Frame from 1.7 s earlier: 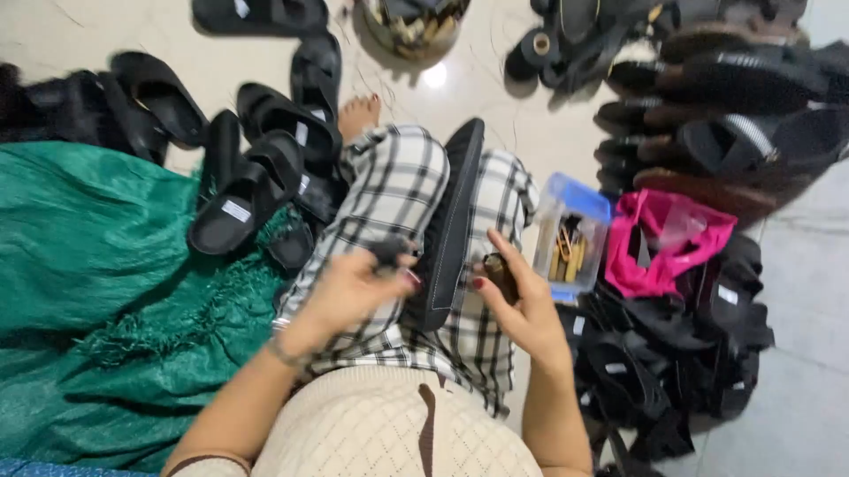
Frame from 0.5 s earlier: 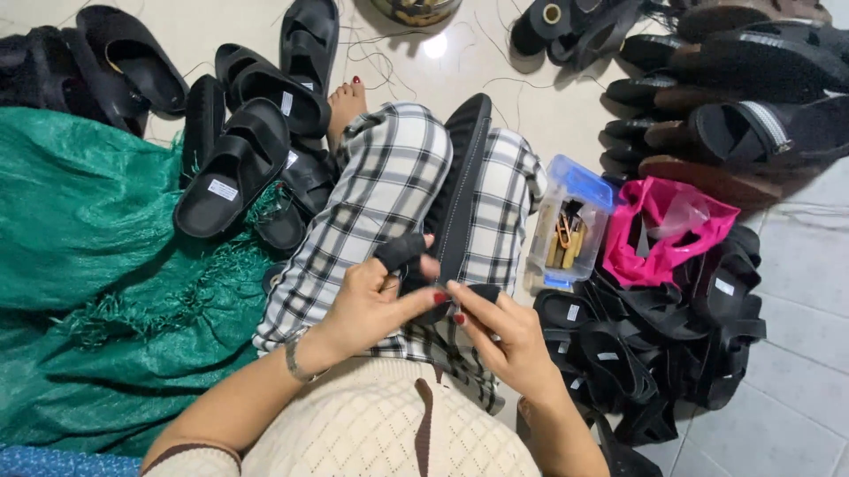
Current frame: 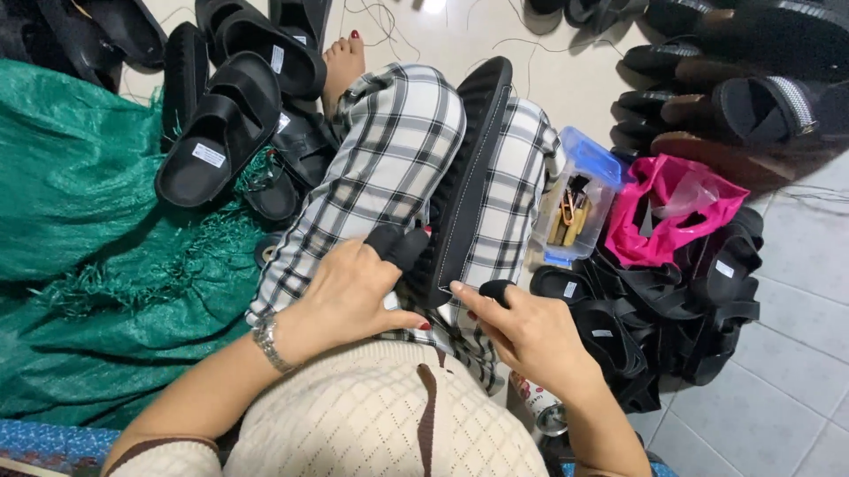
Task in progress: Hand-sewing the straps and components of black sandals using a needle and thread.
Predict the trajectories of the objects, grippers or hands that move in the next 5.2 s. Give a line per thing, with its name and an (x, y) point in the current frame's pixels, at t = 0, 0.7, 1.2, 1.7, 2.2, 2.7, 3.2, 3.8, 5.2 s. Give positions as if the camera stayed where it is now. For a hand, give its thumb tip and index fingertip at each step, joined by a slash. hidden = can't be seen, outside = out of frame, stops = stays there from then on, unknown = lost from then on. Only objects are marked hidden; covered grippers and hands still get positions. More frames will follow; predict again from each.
wooden-handled sewing awl: (483, 299) (480, 292) (479, 295) (471, 288) (496, 322) (496, 322) (462, 295) (517, 334) (726, 363)
thin dark sewing thread: hidden hidden hidden hidden (426, 322) (410, 318) (422, 291) (455, 287) (592, 317)
left hand: (420, 322)/(422, 239) (428, 312)/(399, 272) (438, 305)/(401, 272) (433, 301)/(400, 269) (375, 387)/(415, 355) (348, 362)/(363, 348) (411, 306)/(410, 289) (455, 330)/(407, 287) (445, 304)/(408, 280)
right hand: (487, 319)/(456, 284) (487, 311)/(453, 281) (483, 309)/(453, 282) (466, 299)/(447, 283) (409, 371)/(400, 368) (420, 364)/(404, 332) (461, 302)/(453, 289) (486, 347)/(496, 295) (813, 358)/(817, 357)

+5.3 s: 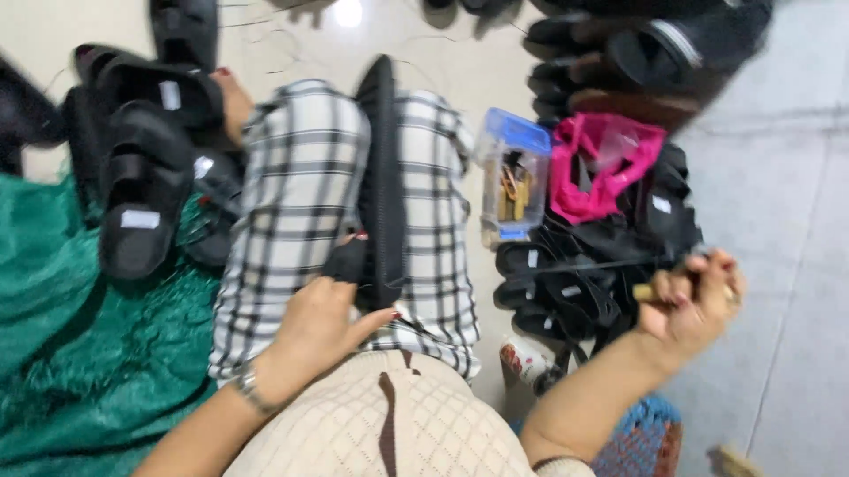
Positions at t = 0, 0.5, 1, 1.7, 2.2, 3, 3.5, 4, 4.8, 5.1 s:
wooden-handled sewing awl: (663, 290) (675, 287) (451, 283) (439, 272) (434, 270) (426, 277) (429, 282) (424, 287) (416, 289) (422, 298)
thin dark sewing thread: (557, 269) (571, 264) hidden hidden hidden hidden hidden (375, 300) (382, 295) (396, 293)
left hand: (390, 315)/(360, 255) (297, 288)/(290, 273) (373, 313)/(358, 268) (384, 313)/(370, 225) (385, 312)/(373, 229) (391, 311)/(368, 252) (375, 301)/(350, 289) (354, 336)/(352, 325) (368, 313)/(370, 298) (398, 315)/(358, 318)
right hand: (726, 264)/(730, 261) (705, 250)/(694, 248) (428, 301)/(424, 253) (439, 291)/(404, 263) (447, 285)/(402, 265) (436, 290)/(398, 275) (430, 289)/(405, 273) (425, 292)/(418, 280) (414, 291)/(400, 281) (429, 301)/(396, 285)

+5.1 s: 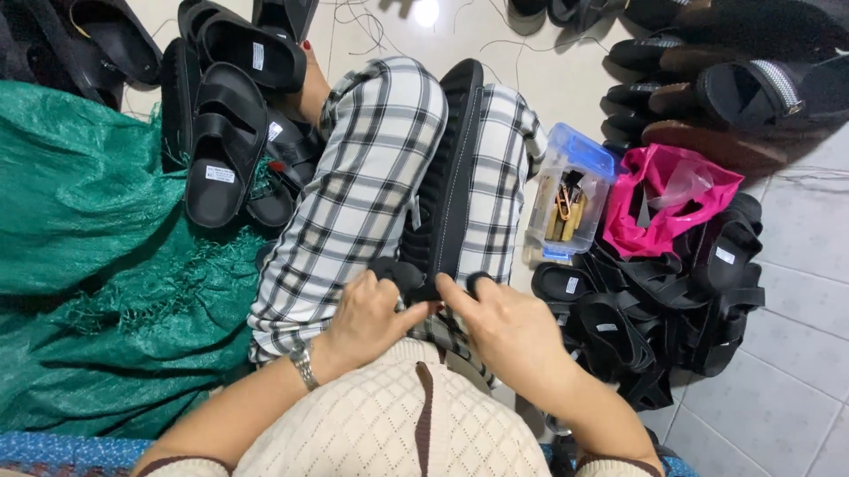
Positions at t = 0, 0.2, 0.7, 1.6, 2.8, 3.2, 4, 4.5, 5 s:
wooden-handled sewing awl: (467, 297) (519, 315) (516, 303) (503, 311) (492, 337) (495, 303) (478, 302) (470, 303) (521, 293)
thin dark sewing thread: (437, 286) (447, 286) (447, 289) (464, 284) (449, 301) (431, 295) (415, 303) (407, 302) hidden
left hand: (431, 309)/(392, 303) (424, 307)/(414, 259) (452, 312)/(422, 246) (410, 282)/(407, 275) (428, 306)/(414, 302) (399, 323)/(361, 339) (365, 356)/(329, 373) (353, 360)/(314, 375) (374, 307)/(352, 213)
right hand: (470, 302)/(442, 279) (535, 343)/(490, 293) (483, 313)/(485, 314) (489, 305)/(487, 278) (457, 310)/(456, 314) (456, 290)/(456, 289) (445, 292)/(444, 294) (439, 291)/(436, 292) (509, 301)/(492, 265)

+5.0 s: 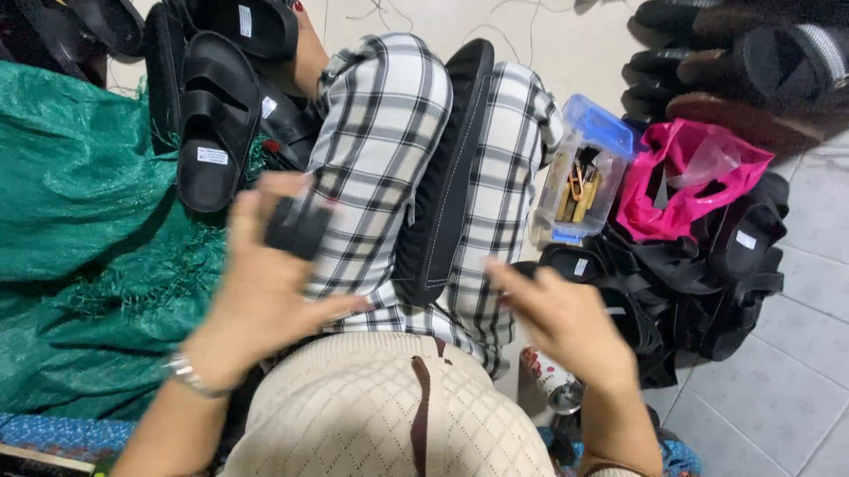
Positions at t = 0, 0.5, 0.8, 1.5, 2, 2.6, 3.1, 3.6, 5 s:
wooden-handled sewing awl: (520, 289) (476, 276) (477, 274) (466, 275) (460, 273) (454, 277) (519, 326) (498, 302) (505, 312)
thin dark sewing thread: hidden hidden hidden hidden (401, 277) (412, 275) (419, 283) (436, 294) (429, 304)
left hand: (366, 306)/(339, 209) (406, 315)/(417, 211) (411, 310)/(418, 212) (416, 303)/(416, 223) (400, 287)/(381, 258) (400, 304)/(402, 281) (400, 309)/(376, 277) (442, 302)/(398, 284) (389, 343)/(388, 354)
right hand: (508, 297)/(489, 260) (474, 293)/(440, 265) (476, 293)/(439, 267) (467, 285)/(435, 264) (448, 280)/(452, 272) (446, 283)/(438, 271) (492, 335)/(492, 280) (462, 316)/(466, 319) (460, 318)/(458, 321)

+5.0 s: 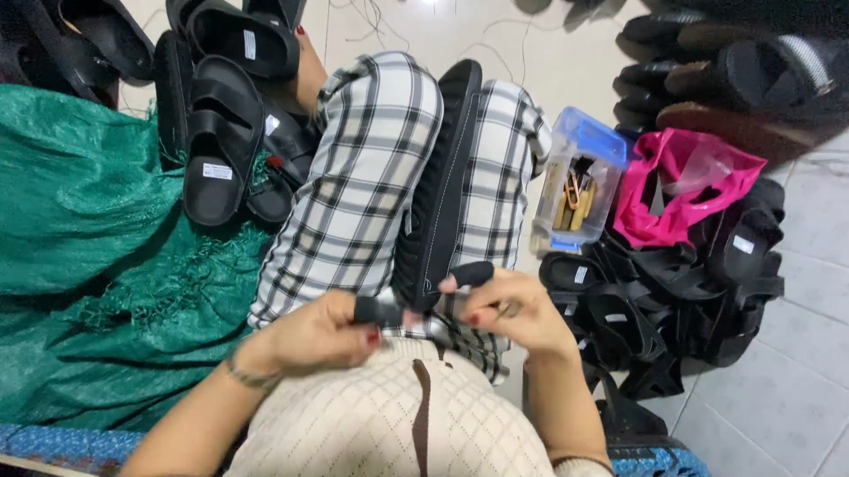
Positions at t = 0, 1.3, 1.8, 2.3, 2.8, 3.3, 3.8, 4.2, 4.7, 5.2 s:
black sandal with white side stitching: (439, 186) (446, 194) (445, 197) (438, 217) (430, 201) (437, 198) (423, 207) (443, 195) (436, 207) (442, 209)
wooden-handled sewing awl: (504, 309) (456, 250) (451, 245) (460, 276) (538, 217) (511, 210) (503, 211) (513, 272) (470, 291) (474, 291)
left hand: (391, 341)/(390, 351) (427, 313)/(398, 291) (432, 313)/(399, 290) (426, 318)/(395, 286) (401, 322)/(388, 230) (406, 325)/(389, 229) (403, 329)/(381, 259) (245, 215)/(216, 155) (399, 339)/(412, 226) (403, 333)/(420, 230)
right hand: (461, 316)/(458, 320) (418, 251)/(480, 173) (422, 245)/(467, 173) (441, 294)/(451, 232) (535, 220)/(537, 212) (506, 215)/(516, 199) (499, 215)/(501, 208) (509, 286)/(489, 254) (473, 313)/(437, 278) (479, 310)/(438, 280)

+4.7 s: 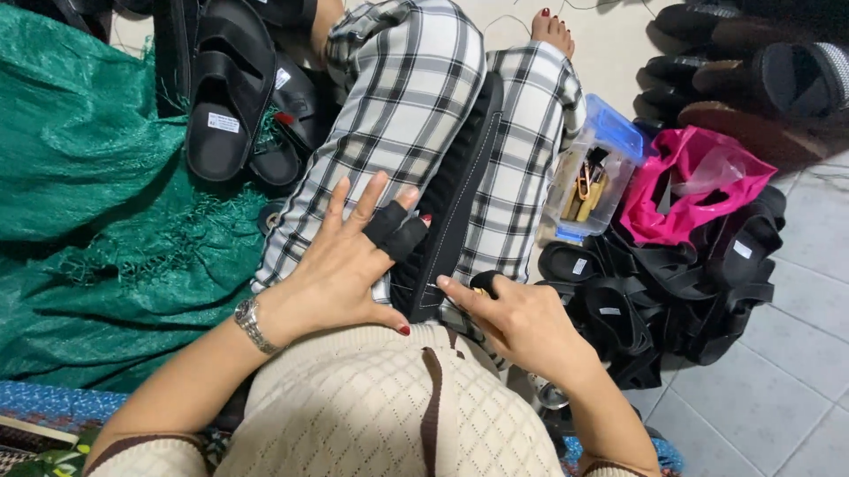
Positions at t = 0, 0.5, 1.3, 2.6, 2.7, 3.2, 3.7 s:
wooden-handled sewing awl: (478, 293) (482, 294) (467, 295) (513, 332) (488, 314) (473, 320) (742, 329)
thin dark sewing thread: hidden hidden hidden (441, 296) (435, 293) (443, 296) (574, 308)
left hand: (399, 335)/(425, 220) (403, 329)/(432, 225) (420, 326)/(436, 226) (397, 321)/(377, 246) (426, 325)/(369, 288) (421, 331)/(404, 259) (221, 233)/(202, 212)
right hand: (478, 314)/(445, 277) (485, 313)/(446, 279) (466, 310)/(443, 280) (470, 344)/(482, 288) (458, 310)/(453, 289) (481, 325)/(473, 310) (731, 309)/(780, 280)

